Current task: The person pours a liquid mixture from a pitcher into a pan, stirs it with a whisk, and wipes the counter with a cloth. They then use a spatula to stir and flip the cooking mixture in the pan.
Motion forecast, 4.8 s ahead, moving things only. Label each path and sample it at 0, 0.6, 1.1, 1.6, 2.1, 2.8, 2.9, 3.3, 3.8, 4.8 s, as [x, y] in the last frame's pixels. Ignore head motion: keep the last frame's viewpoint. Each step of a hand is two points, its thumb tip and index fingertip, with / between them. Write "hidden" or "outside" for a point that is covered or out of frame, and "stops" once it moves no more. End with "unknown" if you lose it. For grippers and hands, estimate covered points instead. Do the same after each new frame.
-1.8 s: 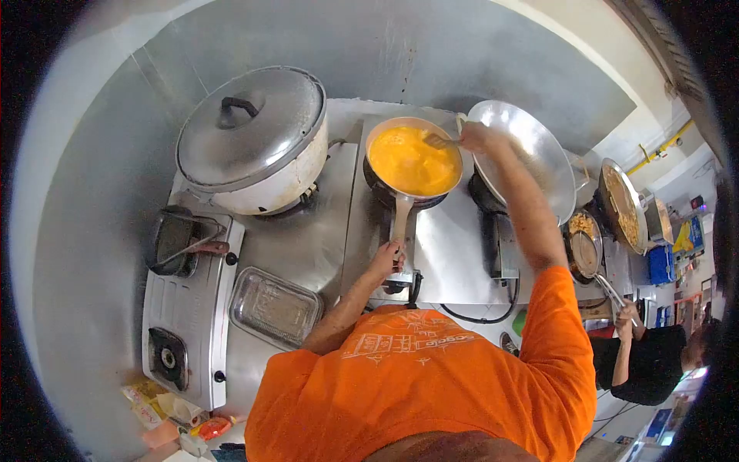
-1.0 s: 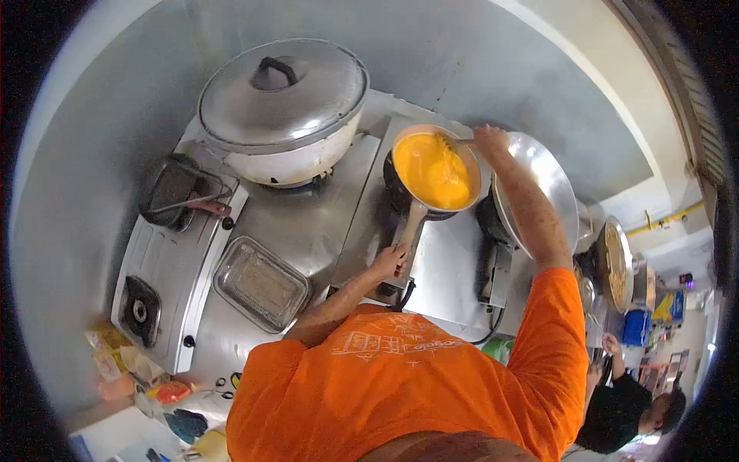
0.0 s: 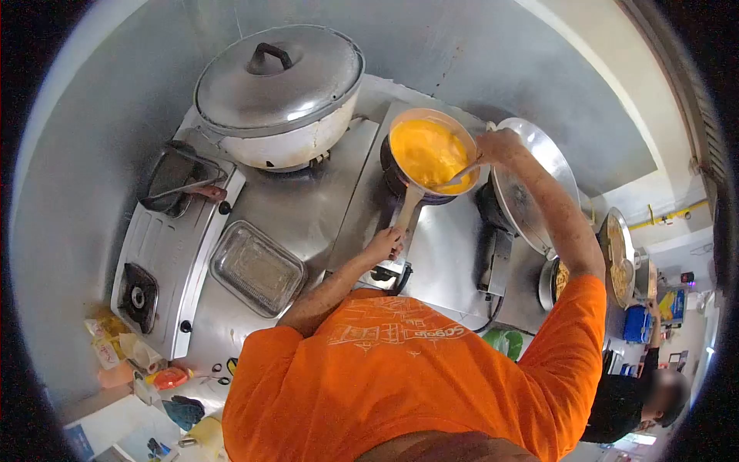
grey slotted spatula: [463, 173] [445, 146] [474, 164] [459, 168] [449, 139] [485, 148] [481, 159] [465, 187] [471, 178] [472, 176]
left hand: [400, 229]/[404, 240] [401, 228]/[406, 239] [411, 213]/[416, 227] stops
right hand: [482, 162]/[489, 152] [464, 138]/[465, 138] [505, 154]/[507, 142] [474, 153]/[477, 149] [472, 137]/[473, 137] [517, 188]/[525, 177] [495, 210]/[504, 204] [468, 234]/[472, 228] [473, 226]/[477, 220] [469, 224]/[466, 221]

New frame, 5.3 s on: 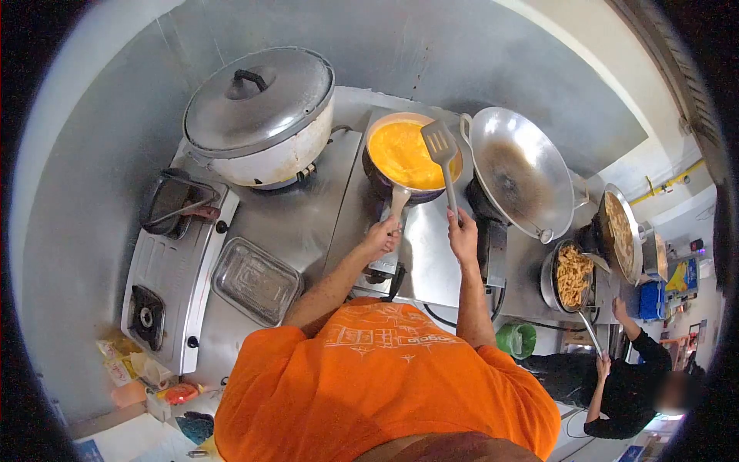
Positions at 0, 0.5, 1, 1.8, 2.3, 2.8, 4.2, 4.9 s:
grey slotted spatula: [445, 166] [445, 158] [462, 127] [450, 174] [423, 187] [417, 169] [444, 160] [402, 153]
right hand: [451, 214]/[452, 211] [455, 205]/[461, 200] [467, 185]/[473, 179] [465, 205]/[472, 207] [437, 203]/[440, 208] [433, 201]/[432, 210] [472, 193]/[474, 184] [424, 160]/[427, 155]

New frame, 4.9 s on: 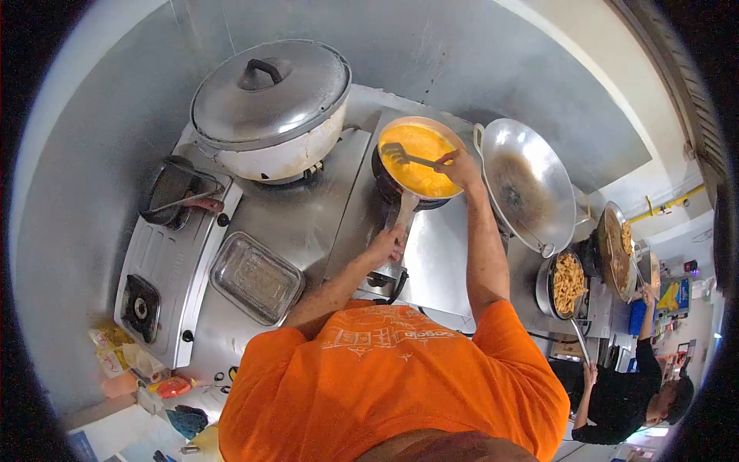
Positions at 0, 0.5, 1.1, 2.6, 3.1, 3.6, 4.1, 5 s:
grey slotted spatula: [416, 159] [432, 144] [421, 167] [419, 162] [435, 142] [450, 165] [431, 179] [454, 167]
right hand: [438, 169]/[441, 163] [444, 148]/[450, 146] [460, 175]/[461, 169] [451, 170]/[452, 165] [447, 150]/[449, 144] [471, 173]/[471, 171] [450, 176]/[457, 173] [474, 159]/[482, 154]

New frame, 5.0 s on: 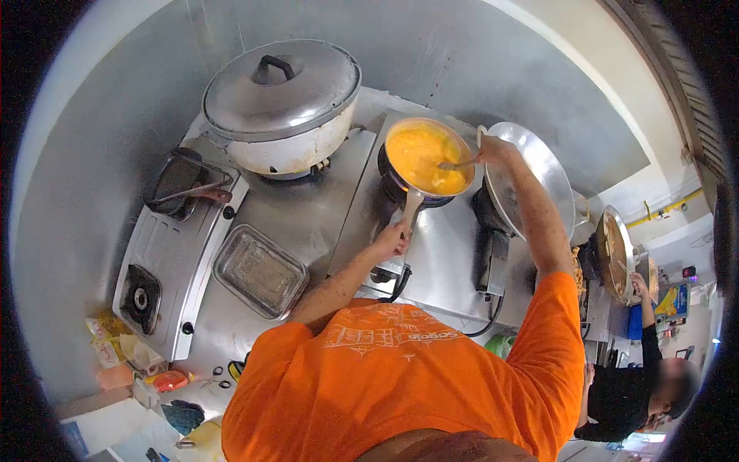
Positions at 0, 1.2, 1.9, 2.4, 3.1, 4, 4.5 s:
grey slotted spatula: [458, 166] [456, 175] [431, 144] [474, 166] [427, 155] [454, 169] [425, 147]
right hand: [478, 158]/[485, 154] [479, 172]/[484, 168] [444, 142]/[452, 140] [494, 158]/[495, 149] [442, 150]/[451, 148] [479, 168]/[477, 164] [444, 154]/[442, 147]

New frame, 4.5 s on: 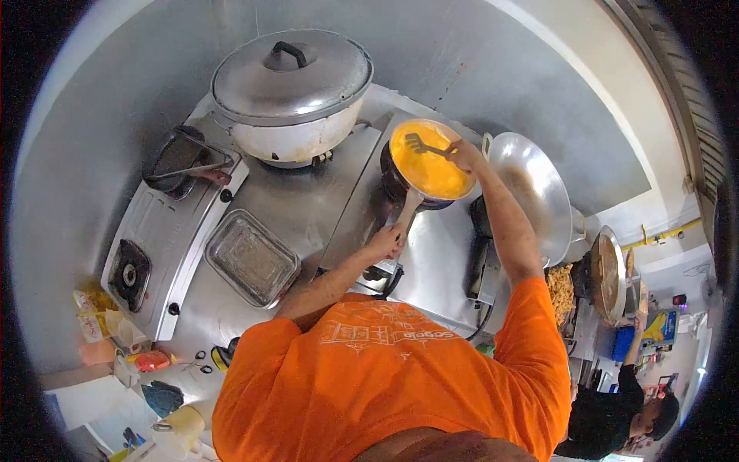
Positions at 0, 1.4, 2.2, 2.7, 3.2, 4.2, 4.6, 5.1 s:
grey slotted spatula: [430, 149] [444, 151] [432, 160] [454, 169] [439, 179] [454, 183] [434, 155] [461, 148]
left hand: [402, 225]/[403, 237] [394, 242]/[392, 248] [371, 275]/[368, 274] [376, 278]/[362, 272] [378, 281]/[365, 271] [400, 224]/[406, 235] [407, 216]/[412, 228] [409, 216]/[413, 228]
right hand: [448, 157]/[447, 150] [455, 153]/[457, 152] [448, 170]/[448, 167] [467, 179]/[468, 176] [466, 182]/[464, 183] [479, 185]/[480, 181] [449, 165]/[447, 166] [475, 161]/[475, 161]

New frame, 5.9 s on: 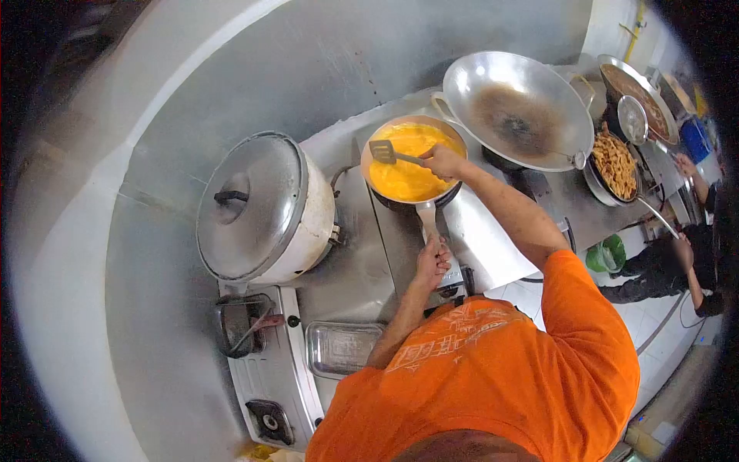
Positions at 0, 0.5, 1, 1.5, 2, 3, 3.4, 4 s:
grey slotted spatula: [400, 156] [432, 142] [431, 182] [404, 154] [428, 140] [400, 154] [433, 159] [425, 179]
right hand: [422, 164]/[419, 161] [447, 147]/[447, 148] [456, 168]/[449, 162] [421, 157]/[420, 154] [442, 136]/[444, 131] [416, 158]/[415, 154] [451, 152]/[452, 145] [441, 168]/[437, 161]

